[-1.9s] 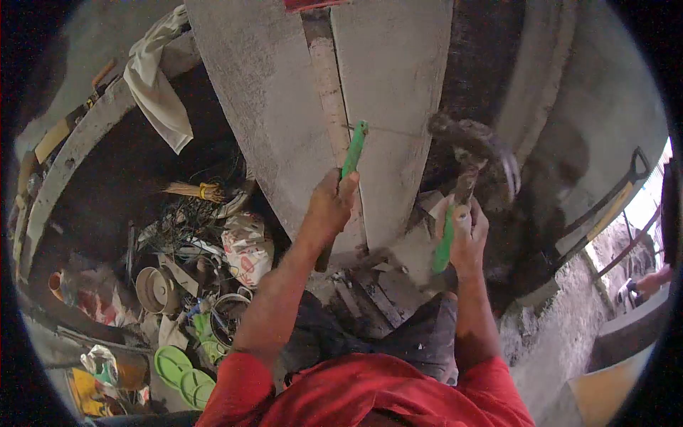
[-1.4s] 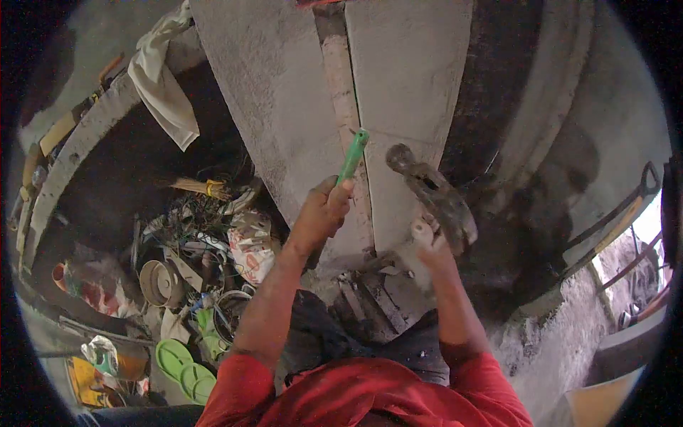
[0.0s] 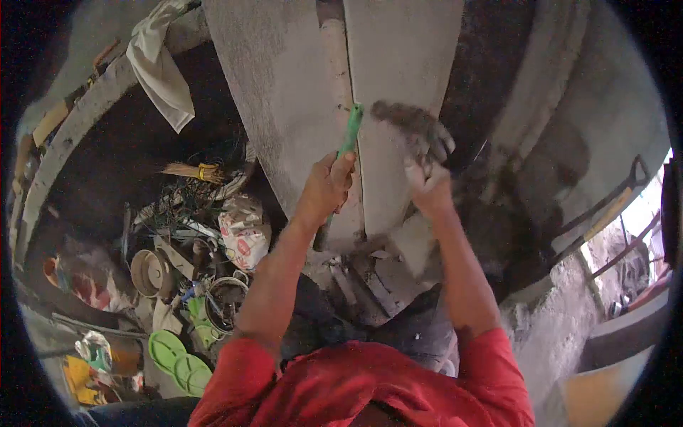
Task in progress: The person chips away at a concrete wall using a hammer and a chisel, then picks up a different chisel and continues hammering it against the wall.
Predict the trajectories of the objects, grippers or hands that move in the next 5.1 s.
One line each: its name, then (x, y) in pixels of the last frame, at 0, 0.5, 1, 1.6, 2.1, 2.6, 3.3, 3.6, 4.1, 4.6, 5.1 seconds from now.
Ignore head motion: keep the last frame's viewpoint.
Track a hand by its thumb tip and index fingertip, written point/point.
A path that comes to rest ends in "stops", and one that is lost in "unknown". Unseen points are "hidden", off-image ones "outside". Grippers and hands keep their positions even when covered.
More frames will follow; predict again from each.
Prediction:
claw hammer with green grip: (420, 149) (408, 154) (490, 171) (424, 140) (500, 162) (496, 152) (482, 155) (458, 145) (407, 108) (378, 100) (374, 70)
green-handled nail chisel: (341, 162) (345, 161) (346, 161) (350, 159) (352, 159) (352, 160) (343, 175) (306, 132) (312, 146) stops
left hand: (353, 152)/(350, 170) (356, 145)/(353, 163) (357, 149)/(354, 167) (361, 146)/(358, 164) (363, 142)/(361, 161) (365, 147)/(363, 166) (347, 172)/(337, 166) (312, 140)/(305, 136) (322, 146)/(312, 149) stops
right hand: (425, 164)/(423, 165) (408, 169)/(418, 163) (443, 170)/(437, 173) (423, 154)/(425, 150) (451, 166)/(447, 151) (464, 162)/(460, 158) (472, 171)/(465, 171) (453, 160)/(449, 166) (415, 142)/(431, 135) (382, 130)/(410, 113) (371, 126)/(397, 101)

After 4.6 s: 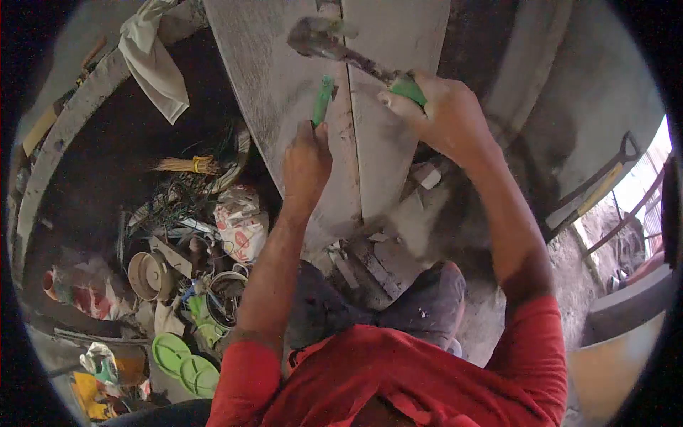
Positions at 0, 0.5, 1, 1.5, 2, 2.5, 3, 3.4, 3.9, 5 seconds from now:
claw hammer with green grip: (382, 75) (382, 44) (368, 80) (377, 104) (377, 92) (389, 69) (387, 86) (480, 63) (454, 56) (415, 91)
green-handled nail chisel: (316, 125) (315, 127) (314, 127) (314, 129) (315, 125) (314, 125) (317, 129) (311, 150) (308, 106) (311, 107)
left hand: (323, 125)/(314, 132) (324, 124)/(314, 130) (324, 126)/(314, 131) (322, 127)/(311, 133) (322, 122)/(313, 128) (321, 128)/(312, 132) (322, 131)/(313, 133) (314, 157)/(307, 146) (313, 112)/(301, 111) (310, 113)/(304, 112)
right hand: (388, 101)/(412, 86) (382, 93)/(402, 74) (380, 114)/(403, 92) (391, 117)/(411, 97) (389, 109)/(408, 91) (406, 99)/(420, 83) (401, 110)/(418, 96) (464, 81)/(470, 88) (451, 74)/(454, 70) (422, 103)/(429, 97)

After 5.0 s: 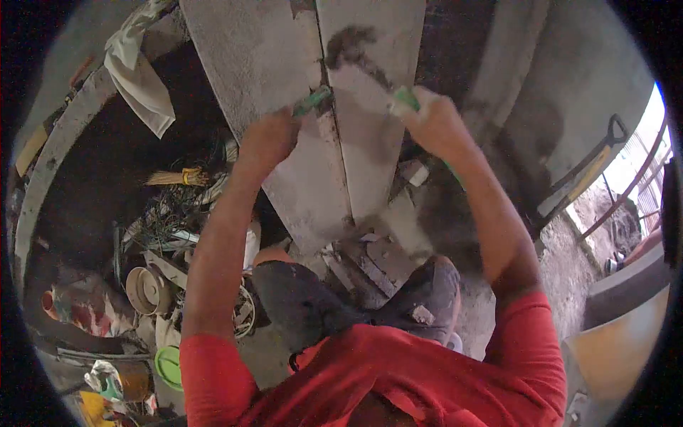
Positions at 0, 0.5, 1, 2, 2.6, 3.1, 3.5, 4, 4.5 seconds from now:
claw hammer with green grip: (393, 91) (392, 80) (418, 83) (422, 263) (449, 119) (473, 89) (394, 121) (403, 117) (423, 114)
green-handled nail chisel: (293, 113) (296, 116) (307, 157) (292, 153) (296, 99) (295, 99) (290, 98) stops
left hand: (293, 119)/(287, 118) (296, 122)/(287, 125) (311, 157)/(302, 152) (299, 157)/(291, 153) (302, 104)/(293, 97) (300, 105)/(295, 94) (303, 105)/(298, 92) (304, 105)/(300, 89) (304, 103)/(297, 95)
right hand: (400, 102)/(407, 95) (398, 88)/(404, 78) (412, 97)/(418, 95) (415, 276)/(416, 269) (452, 135)/(447, 139) (467, 96)/(456, 101) (395, 132)/(398, 129) (399, 125)/(404, 126) (415, 117)/(415, 114)

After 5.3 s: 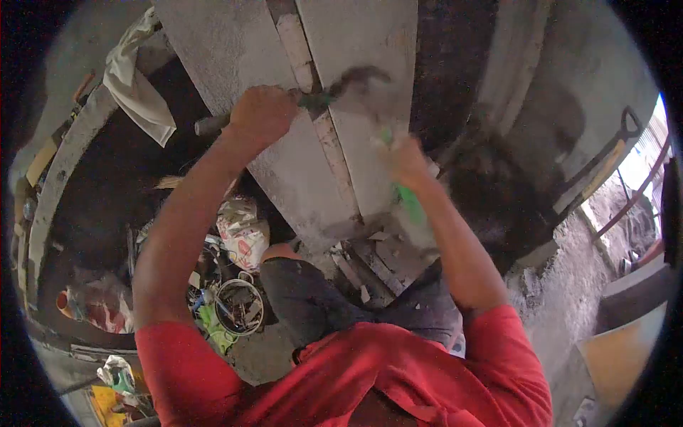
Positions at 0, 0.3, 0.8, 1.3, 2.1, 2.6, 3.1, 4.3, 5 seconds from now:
claw hammer with green grip: (382, 130) (469, 74) (427, 140) (471, 123) (373, 77) (389, 76) (393, 119) (360, 102) (396, 40)
green-handled nail chisel: (272, 107) (272, 106) (295, 133) (278, 122) (279, 128) (282, 127) (295, 149) (279, 132) (282, 130)
left hand: (288, 104)/(284, 99) (290, 103)/(285, 99) (288, 138)/(286, 126) (285, 128)/(277, 113) (283, 135)/(273, 129) (282, 134)/(275, 128) (299, 153)/(289, 152) (282, 136)/(274, 135) (287, 138)/(277, 133)
right hand: (397, 132)/(403, 121) (445, 79)/(442, 77) (417, 147)/(419, 157) (461, 134)/(456, 147) (373, 90)/(385, 80) (387, 82)/(395, 75) (385, 132)/(399, 131) (366, 104)/(383, 98) (376, 53)/(391, 57)

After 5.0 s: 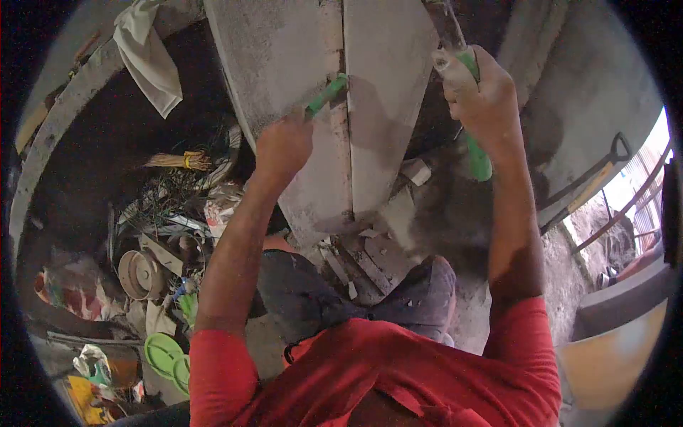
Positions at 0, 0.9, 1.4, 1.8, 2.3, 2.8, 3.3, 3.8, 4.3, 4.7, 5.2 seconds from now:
claw hammer with green grip: (459, 48) (399, 95) (405, 88) (509, 19) (484, 33) (463, 76) (427, 65) (425, 80) (430, 80) (431, 82) (435, 77)
green-handled nail chisel: (305, 113) (301, 109) (303, 105) (302, 104) (313, 143) (303, 108) (303, 101) (304, 104) (295, 104) (302, 100) (302, 97)
left hand: (310, 122)/(298, 116) (307, 114)/(295, 111) (307, 114)/(295, 109) (305, 112)/(296, 106) (315, 144)/(305, 137) (307, 114)/(295, 107) (305, 110)/(294, 104) (308, 111)/(296, 106) (298, 112)/(288, 102) (305, 108)/(295, 98) (305, 104)/(293, 97)
right hand: (442, 55)/(448, 61) (410, 102)/(415, 97) (414, 83)/(417, 69) (456, 30)/(457, 24) (454, 41)/(460, 42) (451, 84)/(459, 95) (423, 77)/(428, 79) (421, 90)/(431, 98) (427, 93)/(432, 95) (425, 91)/(432, 97) (431, 84)/(433, 83)

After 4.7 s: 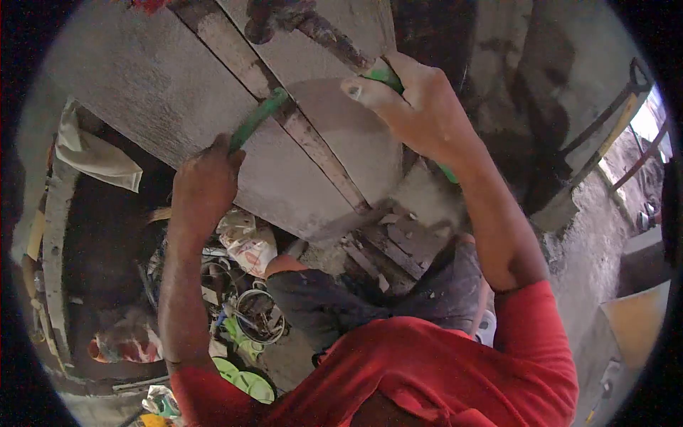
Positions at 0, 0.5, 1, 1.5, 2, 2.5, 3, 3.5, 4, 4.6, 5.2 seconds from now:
claw hammer with green grip: (365, 66) (369, 56) (402, 24) (422, 8) outside outside outside (451, 195) (446, 214) (323, 57) (308, 88)
green-handled nail chisel: (232, 144) (229, 141) (230, 133) (230, 134) (229, 135) (229, 136) (238, 152) (250, 182) (248, 159) (234, 162) (249, 162)
left hand: (236, 154)/(225, 143) (234, 149)/(222, 144) (226, 145)/(224, 137) (233, 148)/(226, 138) (233, 143)/(223, 138) (233, 145)/(225, 145) (249, 163)/(236, 160) (256, 183)/(250, 184) (258, 166)/(244, 162) (245, 169)/(235, 171) (256, 171)/(246, 172)
right hand: (356, 87)/(378, 85) (360, 72)/(374, 63) (370, 34)/(381, 31) outside outside (368, 23)/(381, 5) outside/(401, 8) (451, 214)/(458, 215) (452, 224)/(452, 222) (328, 84)/(344, 66) (332, 106)/(342, 82)

